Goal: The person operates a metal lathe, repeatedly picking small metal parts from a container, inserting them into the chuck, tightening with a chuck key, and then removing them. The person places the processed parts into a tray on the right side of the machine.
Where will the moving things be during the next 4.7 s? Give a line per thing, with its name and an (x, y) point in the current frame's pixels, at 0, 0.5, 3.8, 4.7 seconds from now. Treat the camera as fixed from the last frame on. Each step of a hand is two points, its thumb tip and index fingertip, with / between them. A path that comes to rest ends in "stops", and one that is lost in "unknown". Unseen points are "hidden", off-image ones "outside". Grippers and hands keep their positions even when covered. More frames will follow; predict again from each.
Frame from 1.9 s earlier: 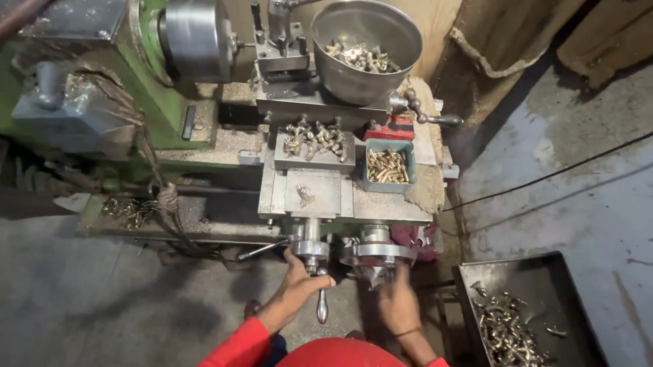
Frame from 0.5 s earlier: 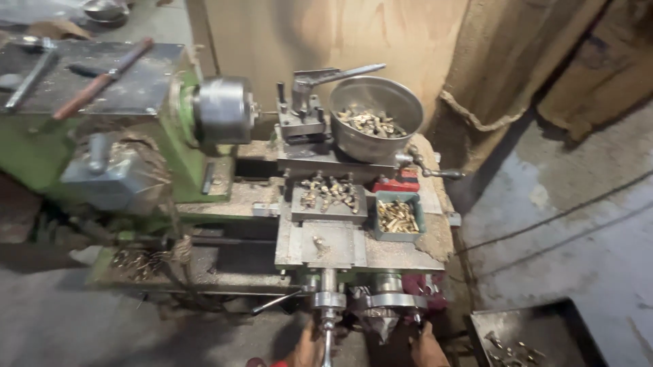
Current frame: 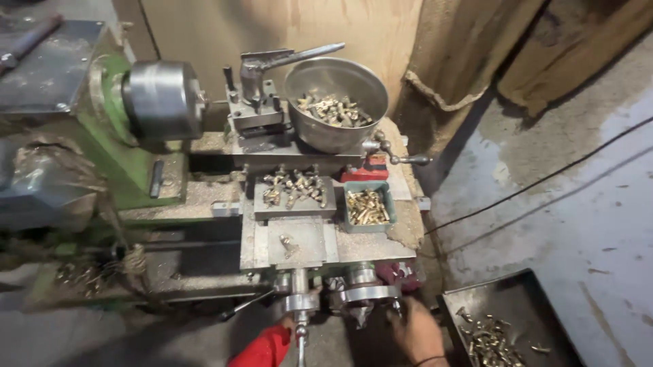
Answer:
small brass fitting: (288, 244) (289, 233) (332, 82) hidden
right hand: (391, 315)/(407, 299) (285, 253)/(284, 240) (333, 98)/(339, 92) (355, 339)/(356, 328)

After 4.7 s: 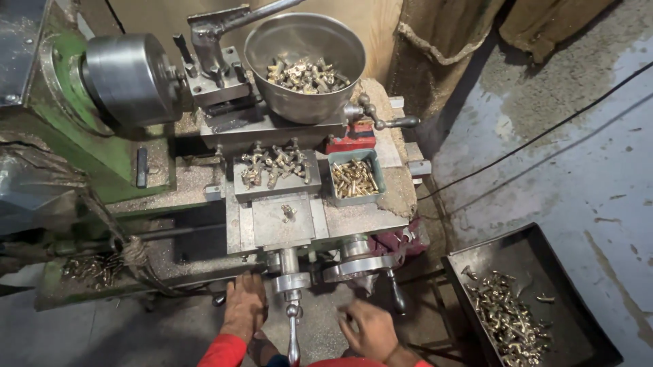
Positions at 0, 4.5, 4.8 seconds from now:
steel lathe chuck: (133, 81) (97, 87) (70, 73)
left hand: (259, 304)/(255, 273) (109, 42)/(82, 39) (121, 101)/(48, 55)

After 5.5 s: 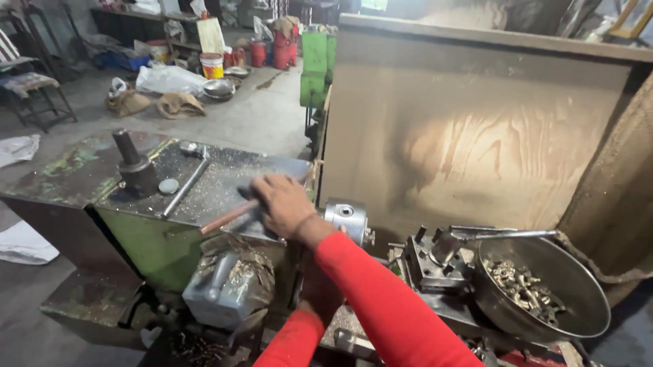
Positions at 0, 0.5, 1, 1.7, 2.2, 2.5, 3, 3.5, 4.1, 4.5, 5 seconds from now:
T-handle chuck key: (255, 202) (353, 182) (344, 200) (327, 202) (328, 208) (327, 207) (327, 207) (315, 203) (325, 199) (326, 202) (329, 206)
steel lathe chuck: (345, 224) (357, 228) (338, 238) stops
small brass fitting: hidden hidden hidden outside outside outside outside (396, 344) (360, 241) stops
small brass fitting: (370, 236) (370, 236) (370, 236) (370, 236) (370, 236) (367, 244) outside hidden hidden hidden hidden
left hand: (359, 268)/(347, 233) (349, 245)/(342, 210) (334, 216)/(315, 212) (360, 199)/(331, 204) (352, 217)/(366, 186) (374, 258)/(374, 237) outside (339, 203)/(337, 178) (339, 199)/(330, 185) (349, 203)/(337, 187) (336, 224)/(323, 195)
right hand: (259, 208)/(256, 185) (348, 200)/(348, 179) (351, 221)/(349, 188) outside outside outside outside (398, 346)/(394, 331) (367, 242)/(366, 238) (360, 241)/(359, 238) (361, 241)/(359, 240)

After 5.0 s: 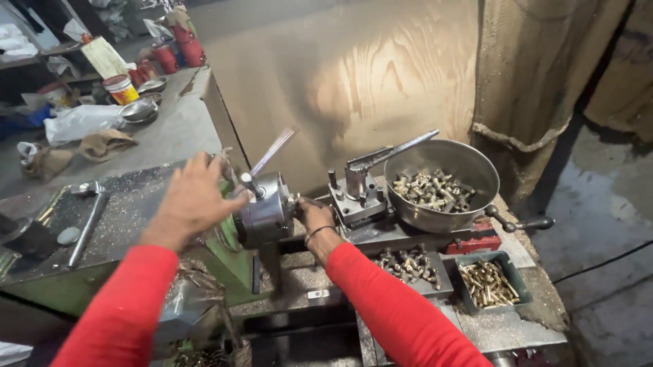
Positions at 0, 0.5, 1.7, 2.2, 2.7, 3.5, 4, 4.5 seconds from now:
T-handle chuck key: (248, 179) (248, 178) (164, 184) stops
lathe carriage with tool post: (444, 287) (444, 287) (444, 287) (444, 287) (444, 287) (442, 285) (436, 281) (421, 277)
grey switch lever: hidden hidden hidden (149, 293) (154, 300) (150, 271) stops
left hand: (247, 193)/(228, 172) (229, 185)/(226, 190) (133, 227)/(126, 211) (152, 275)/(134, 263) (162, 273)/(129, 261) outside outside outside
right hand: (302, 199)/(301, 199) (256, 180)/(260, 151) unknown

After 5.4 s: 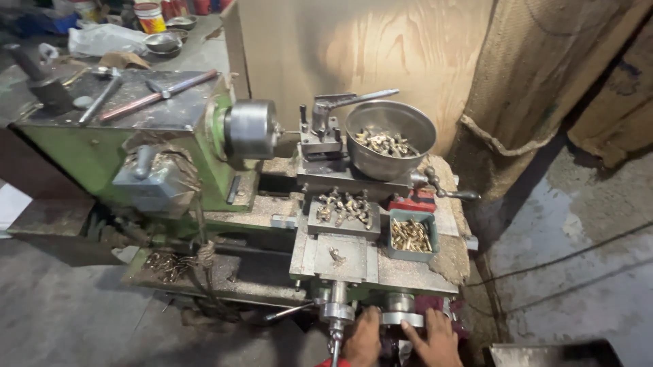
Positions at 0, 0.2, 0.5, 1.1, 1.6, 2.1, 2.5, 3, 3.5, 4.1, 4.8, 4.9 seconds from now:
large carriage handwheel: (400, 319) (402, 319) (401, 320) (402, 320) (400, 322) (400, 323) (401, 319) (388, 321) (396, 316) (387, 318) stops
lathe carriage with tool post: (369, 232) (368, 233) (370, 234) (373, 236) (366, 234) (368, 236) (367, 234) (351, 234) (362, 223) (352, 221) stops
left hand: (375, 335)/(375, 309) (368, 328)/(368, 313) (377, 330)/(370, 311) (386, 333)/(379, 308) (373, 326)/(363, 319) (373, 328)/(371, 309) (374, 324)/(374, 309) (358, 326)/(352, 323) (381, 336)/(367, 296) (354, 334)/(359, 323) (357, 320)/(354, 308) (351, 321)/(349, 311)
right hand: (410, 328)/(420, 312) (418, 323)/(432, 309) (408, 326)/(435, 313) (385, 326)/(419, 311) (419, 325)/(437, 317) (404, 328)/(436, 318) (398, 325)/(433, 314) (416, 330)/(427, 317) (388, 325)/(412, 308) (416, 320)/(420, 314) (406, 326)/(424, 312) (414, 325)/(421, 316)

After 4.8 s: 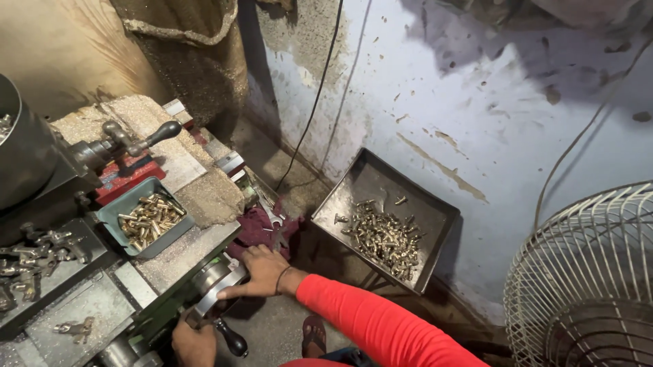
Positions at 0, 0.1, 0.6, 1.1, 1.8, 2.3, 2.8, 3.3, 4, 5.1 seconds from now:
large carriage handwheel: (217, 293) (219, 290) (217, 289) (220, 293) (230, 290) (238, 278) (229, 284) (244, 280) (253, 269) (265, 266)
cross-slide crank with dial: (146, 362) (146, 362) (146, 362) (146, 362) (146, 362) outside outside outside outside (210, 338)
lathe carriage with tool post: (82, 260) (81, 259) (81, 258) (87, 259) (114, 257) (118, 255) (118, 255) (140, 244) (161, 224) (168, 226)
right hand: (224, 299)/(245, 257) (230, 291)/(247, 261) (225, 296)/(240, 262) (223, 303)/(231, 274) (205, 327)/(215, 299) (217, 322)/(221, 311) (208, 334)/(194, 300) (257, 332)/(263, 284) (242, 334)/(242, 309) (301, 280)/(305, 256)

